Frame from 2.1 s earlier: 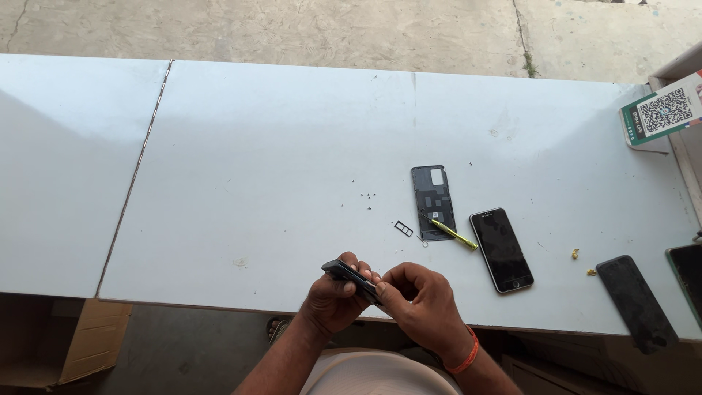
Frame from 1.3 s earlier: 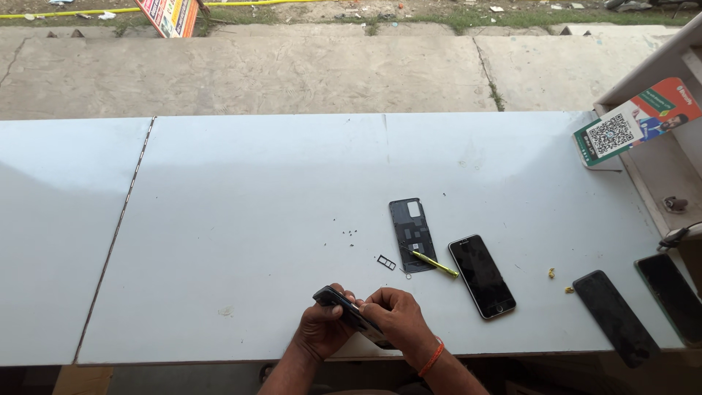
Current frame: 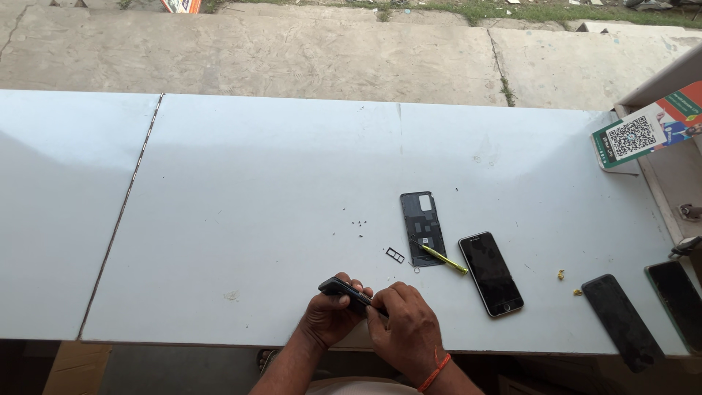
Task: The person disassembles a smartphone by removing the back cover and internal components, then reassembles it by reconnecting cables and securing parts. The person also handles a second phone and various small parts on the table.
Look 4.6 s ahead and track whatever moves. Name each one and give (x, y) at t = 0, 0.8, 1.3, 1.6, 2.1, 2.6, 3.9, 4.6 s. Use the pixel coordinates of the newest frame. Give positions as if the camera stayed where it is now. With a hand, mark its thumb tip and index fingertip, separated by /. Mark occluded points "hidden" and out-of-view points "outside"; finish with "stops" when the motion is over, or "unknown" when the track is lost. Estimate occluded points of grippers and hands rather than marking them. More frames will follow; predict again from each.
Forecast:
black smartphone with back cover removed: (354, 298) (362, 304) (370, 297) stops
left hand: (349, 297)/(345, 286) (355, 284)/(373, 282) (356, 272)/(378, 275) (358, 271)/(366, 260) (362, 271)/(372, 263) stops
right hand: (371, 311)/(378, 308) (380, 287)/(385, 290) (409, 275)/(413, 283) (402, 280)/(405, 272) (386, 284)/(389, 285) (386, 282)/(389, 281) (383, 278)/(387, 275) (386, 280)/(385, 275)

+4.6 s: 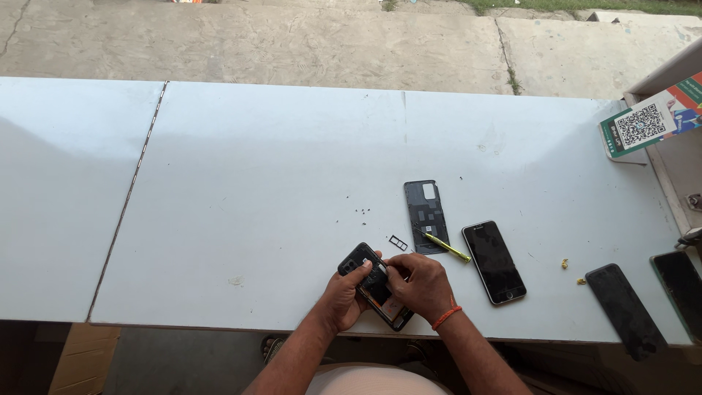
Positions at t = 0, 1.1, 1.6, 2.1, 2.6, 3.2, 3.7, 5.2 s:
black smartphone with back cover removed: (375, 285) (371, 288) (352, 295) (348, 295) (362, 291) (377, 287) stops
left hand: (368, 261)/(379, 255) (370, 275)/(374, 259) (348, 290)/(347, 278) (344, 293)/(345, 280) (361, 275)/(374, 272) (372, 269)/(381, 265) (376, 271)/(384, 269) (378, 270)/(379, 272)
right hand: (389, 270)/(388, 265) (388, 279)/(388, 276) (364, 301)/(369, 296) (358, 305)/(363, 300) (380, 282)/(383, 281) (393, 270)/(390, 270) (394, 272)/(397, 277) (396, 273)/(392, 272)

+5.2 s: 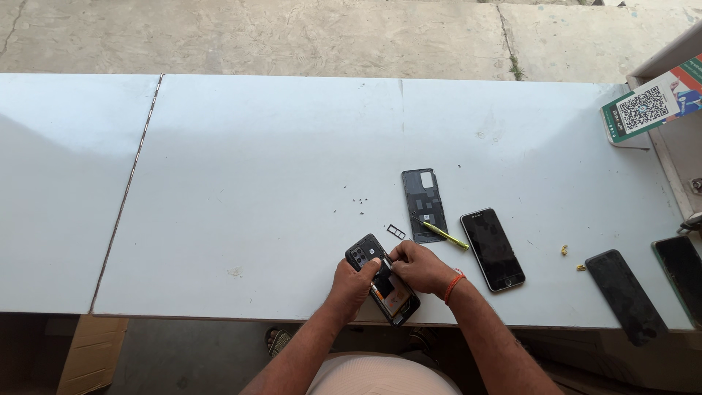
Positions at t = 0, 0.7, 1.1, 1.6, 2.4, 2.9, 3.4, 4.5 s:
left hand: (378, 260)/(379, 263) (377, 264)/(386, 259) (377, 264)/(381, 265) (380, 265)/(387, 262) (382, 268)/(385, 269) (387, 270)/(383, 265) (382, 272)/(358, 250) (373, 265)/(368, 253)
right hand: (397, 264)/(393, 263) (396, 267)/(396, 266) (395, 265)/(399, 270) (401, 267)/(399, 271) (397, 271)/(404, 275) (397, 270)/(398, 270) (395, 277)/(392, 273) (394, 276)/(397, 277)

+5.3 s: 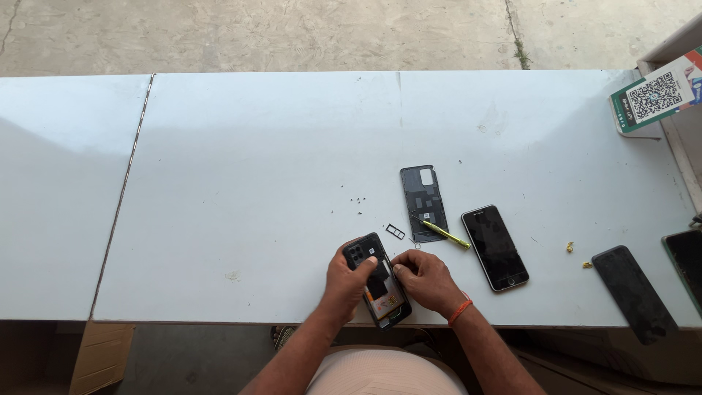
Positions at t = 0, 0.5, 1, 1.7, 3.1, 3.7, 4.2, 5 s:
black smartphone with back cover removed: (377, 280) (355, 276) (362, 277) (360, 278) (353, 271) (364, 272) (375, 260) (379, 260)
left hand: (373, 261)/(365, 247) (354, 256)/(347, 251) (357, 258)/(352, 253) (359, 259)/(353, 255) (357, 301)/(369, 291) (341, 325)/(341, 252) (343, 272)/(359, 264) (346, 256)/(365, 254)
right hand: (397, 267)/(395, 268) (393, 271)/(397, 270) (392, 263)/(394, 267) (384, 267)/(385, 269) (382, 253)/(365, 259) (381, 247)/(374, 254) (391, 239)/(382, 245) (398, 235)/(389, 242)

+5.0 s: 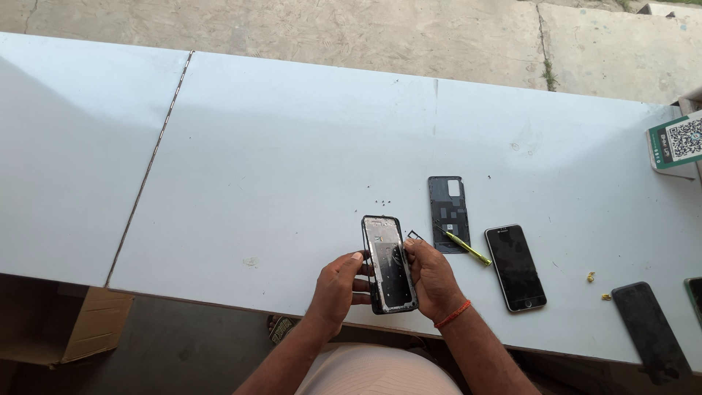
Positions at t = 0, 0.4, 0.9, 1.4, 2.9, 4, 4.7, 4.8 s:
black smartphone with back cover removed: (388, 264) (390, 266) (390, 266) (389, 265) (398, 278) (373, 240) stops
left hand: (357, 256)/(375, 257) (370, 253)/(374, 248) (374, 259)/(368, 249) (373, 259)/(368, 249) (381, 265)/(382, 252) (355, 241)/(350, 236) (356, 244)/(355, 236) (349, 238)/(356, 234)
right hand: (410, 242)/(400, 248) (411, 241)/(401, 247) (412, 243)/(403, 249) (408, 245)/(400, 251) (387, 224)/(393, 231) (374, 283)/(379, 297) (382, 273)/(381, 297) (381, 273)/(382, 297)

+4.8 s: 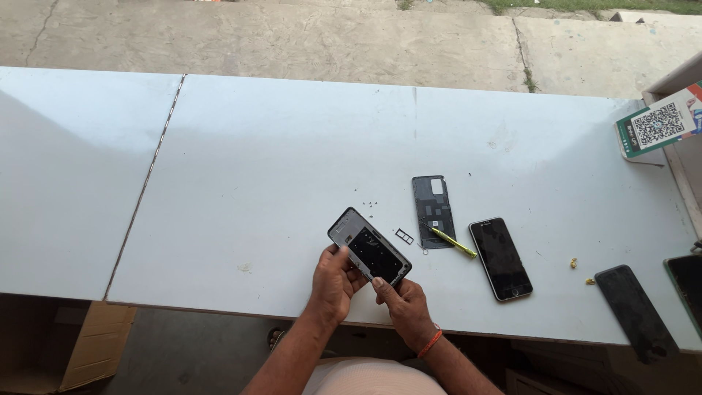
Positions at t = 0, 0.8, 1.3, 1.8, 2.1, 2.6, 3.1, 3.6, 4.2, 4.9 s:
black smartphone with back cover removed: (369, 248) (368, 253) (370, 252) (357, 256) (345, 250) (343, 256) (338, 257) (344, 253) (348, 254) (357, 255)
left hand: (343, 246)/(350, 242) (334, 238)/(347, 240) (344, 246)/(351, 251) (327, 258)/(340, 255) (318, 258)/(332, 249) (318, 258)/(329, 256) (315, 258)/(320, 251) (327, 239)/(322, 209) (333, 229)/(334, 207) (326, 249)/(336, 236)
right hand: (377, 279)/(379, 303) (381, 281)/(385, 304) (402, 262)/(408, 286) (395, 267)/(392, 284) (402, 271)/(401, 256) (396, 272)/(394, 253) (386, 267)/(387, 254) (381, 251)/(384, 226) (368, 249)/(367, 230) (383, 271)/(383, 248)

